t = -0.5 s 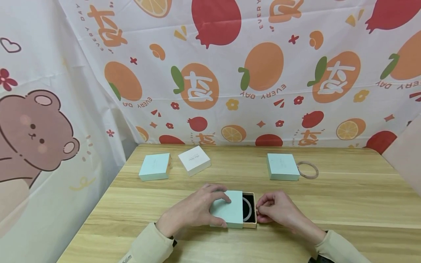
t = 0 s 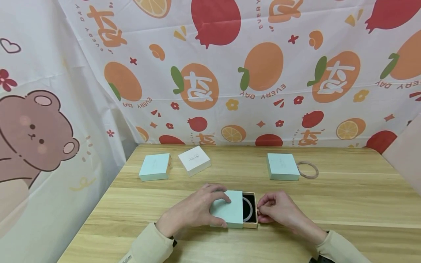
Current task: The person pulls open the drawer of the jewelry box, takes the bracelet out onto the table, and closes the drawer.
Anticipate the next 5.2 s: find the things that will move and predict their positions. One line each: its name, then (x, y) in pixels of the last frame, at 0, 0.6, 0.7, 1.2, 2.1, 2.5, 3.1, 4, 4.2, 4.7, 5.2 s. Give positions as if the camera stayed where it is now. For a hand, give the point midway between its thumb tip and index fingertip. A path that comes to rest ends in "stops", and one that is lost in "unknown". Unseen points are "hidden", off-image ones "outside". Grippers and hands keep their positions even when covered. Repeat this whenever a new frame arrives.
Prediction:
right hand: (247, 211) (248, 211) (249, 211) (249, 211) (250, 211) (253, 211) (256, 211) (259, 211) (259, 211) (260, 204) (252, 202)

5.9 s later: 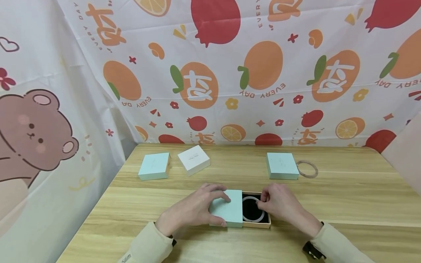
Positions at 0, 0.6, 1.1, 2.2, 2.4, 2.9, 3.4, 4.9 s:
pale translucent bracelet: (253, 209) (254, 208) (256, 205) (257, 205) (257, 204) (257, 200) (259, 186) (257, 176)
right hand: (251, 205) (253, 204) (258, 200) (253, 198) (253, 198) (254, 195) (257, 182) (250, 172)

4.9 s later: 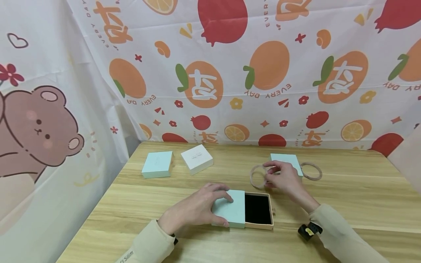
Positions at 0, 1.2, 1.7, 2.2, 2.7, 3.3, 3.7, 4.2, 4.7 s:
pale translucent bracelet: (261, 177) (255, 173) stops
right hand: (254, 173) (249, 181) (249, 179) (250, 178) (258, 189) (263, 210) stops

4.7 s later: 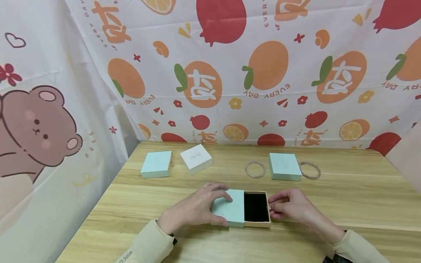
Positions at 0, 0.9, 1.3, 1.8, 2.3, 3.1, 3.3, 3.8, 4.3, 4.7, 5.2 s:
right hand: (259, 208) (255, 207) (251, 207) (247, 207) (246, 206) (244, 206) (244, 206) (244, 204) (242, 199) (241, 198) (237, 200)

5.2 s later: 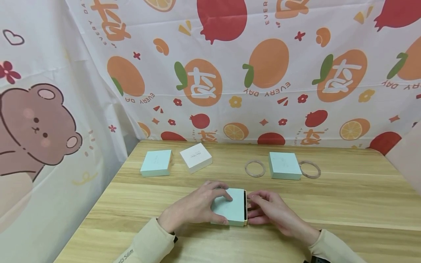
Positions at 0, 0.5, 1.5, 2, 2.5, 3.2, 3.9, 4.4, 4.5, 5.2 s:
mint green jewelry box: (229, 207) (228, 207) (229, 206) (229, 198) (230, 176) (232, 166) stops
white jewelry box: (196, 157) (196, 157) (196, 157) (196, 157) (196, 157) (196, 157) (196, 157) (196, 157) (196, 155) (196, 167)
left hand: (218, 213) (218, 213) (218, 213) (218, 204) (220, 181) (223, 169) (224, 167) (211, 159) (203, 160) (188, 187)
right hand: (237, 199) (234, 198) (234, 197) (246, 194) (251, 198) (252, 200) (253, 200) (253, 202) stops

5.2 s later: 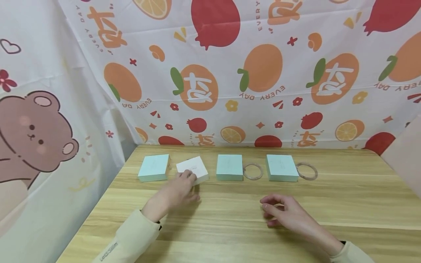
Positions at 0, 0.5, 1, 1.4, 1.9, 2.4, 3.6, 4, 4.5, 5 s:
white jewelry box: (193, 170) (197, 193) (199, 192) (206, 199) (210, 207) (216, 214) (225, 221) (225, 217) stops
left hand: (185, 191) (180, 205) (183, 199) (188, 206) (192, 214) (200, 220) (211, 227) (213, 224) stops
right hand: (251, 206) (251, 208) (251, 208) (249, 208) (239, 210) (232, 213) (230, 222) (232, 220) stops

